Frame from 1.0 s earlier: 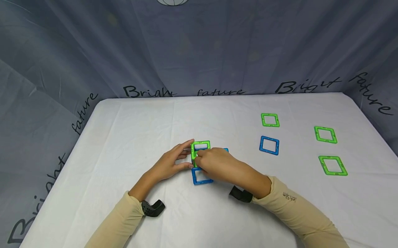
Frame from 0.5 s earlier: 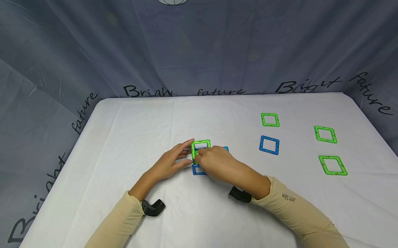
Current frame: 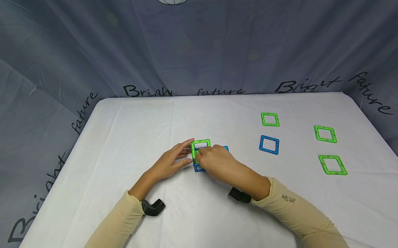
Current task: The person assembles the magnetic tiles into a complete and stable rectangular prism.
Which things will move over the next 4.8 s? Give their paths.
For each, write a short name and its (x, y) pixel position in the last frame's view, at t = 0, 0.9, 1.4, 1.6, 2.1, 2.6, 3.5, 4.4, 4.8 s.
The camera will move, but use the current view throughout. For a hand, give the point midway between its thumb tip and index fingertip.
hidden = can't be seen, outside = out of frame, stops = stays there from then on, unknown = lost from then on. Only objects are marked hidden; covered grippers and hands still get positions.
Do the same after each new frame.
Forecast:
right hand: (208, 162) (208, 159) (209, 158) (209, 160) (209, 161) (211, 161) (212, 157) (272, 118) (274, 119)

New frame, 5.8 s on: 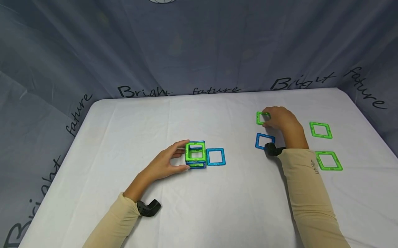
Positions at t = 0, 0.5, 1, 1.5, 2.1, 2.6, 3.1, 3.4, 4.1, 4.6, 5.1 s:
green square magnetic tile: (264, 118) (260, 120) (254, 123) (248, 125) (247, 122) (239, 126) (232, 132) (225, 135) (215, 141) stops
right hand: (269, 120) (264, 119) (256, 123) (252, 125) (249, 120) (241, 125) (233, 129) (228, 132) (217, 138) (216, 141) (216, 141)

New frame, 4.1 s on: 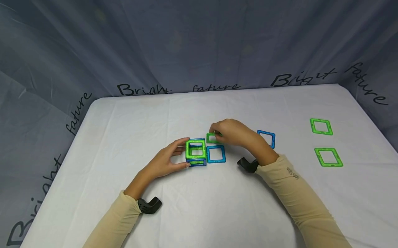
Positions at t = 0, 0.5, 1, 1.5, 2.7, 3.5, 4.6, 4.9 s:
right hand: (218, 136) (216, 139) (216, 139) (216, 139) (263, 133) (274, 136) stops

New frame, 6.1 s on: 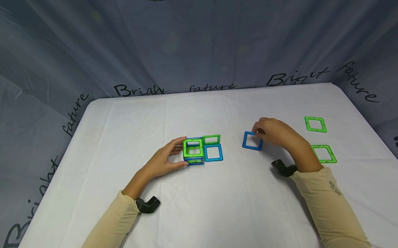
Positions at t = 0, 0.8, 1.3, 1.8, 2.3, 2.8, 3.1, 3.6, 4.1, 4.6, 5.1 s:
blue square magnetic tile: (252, 141) (248, 142) (243, 145) (228, 152) (217, 156) (213, 160) stops
right hand: (261, 134) (256, 138) (252, 142) (237, 150) (226, 155) (221, 158) (221, 158) (221, 158) (221, 158) (220, 158) (226, 156)

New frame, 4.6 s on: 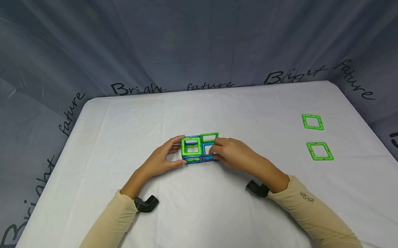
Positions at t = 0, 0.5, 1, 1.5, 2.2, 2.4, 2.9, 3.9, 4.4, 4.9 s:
green square magnetic tile: (313, 122) (313, 122) (313, 122) (313, 122) (313, 122) (312, 122) (313, 122) (310, 121) (299, 118) (281, 118)
right hand: (218, 157) (224, 154) (234, 143) (272, 118) (317, 113) (319, 115) (320, 118) (318, 120) (306, 116) (287, 117)

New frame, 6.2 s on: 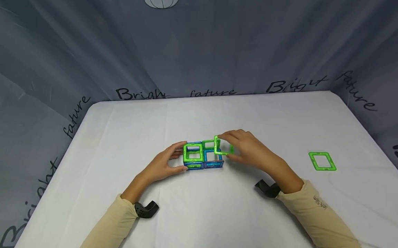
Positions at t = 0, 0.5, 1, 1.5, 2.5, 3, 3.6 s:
green square magnetic tile: (223, 146) (215, 149) (212, 152) stops
right hand: (228, 147) (219, 151) (217, 152) (216, 153) (223, 147) (247, 148) (298, 144)

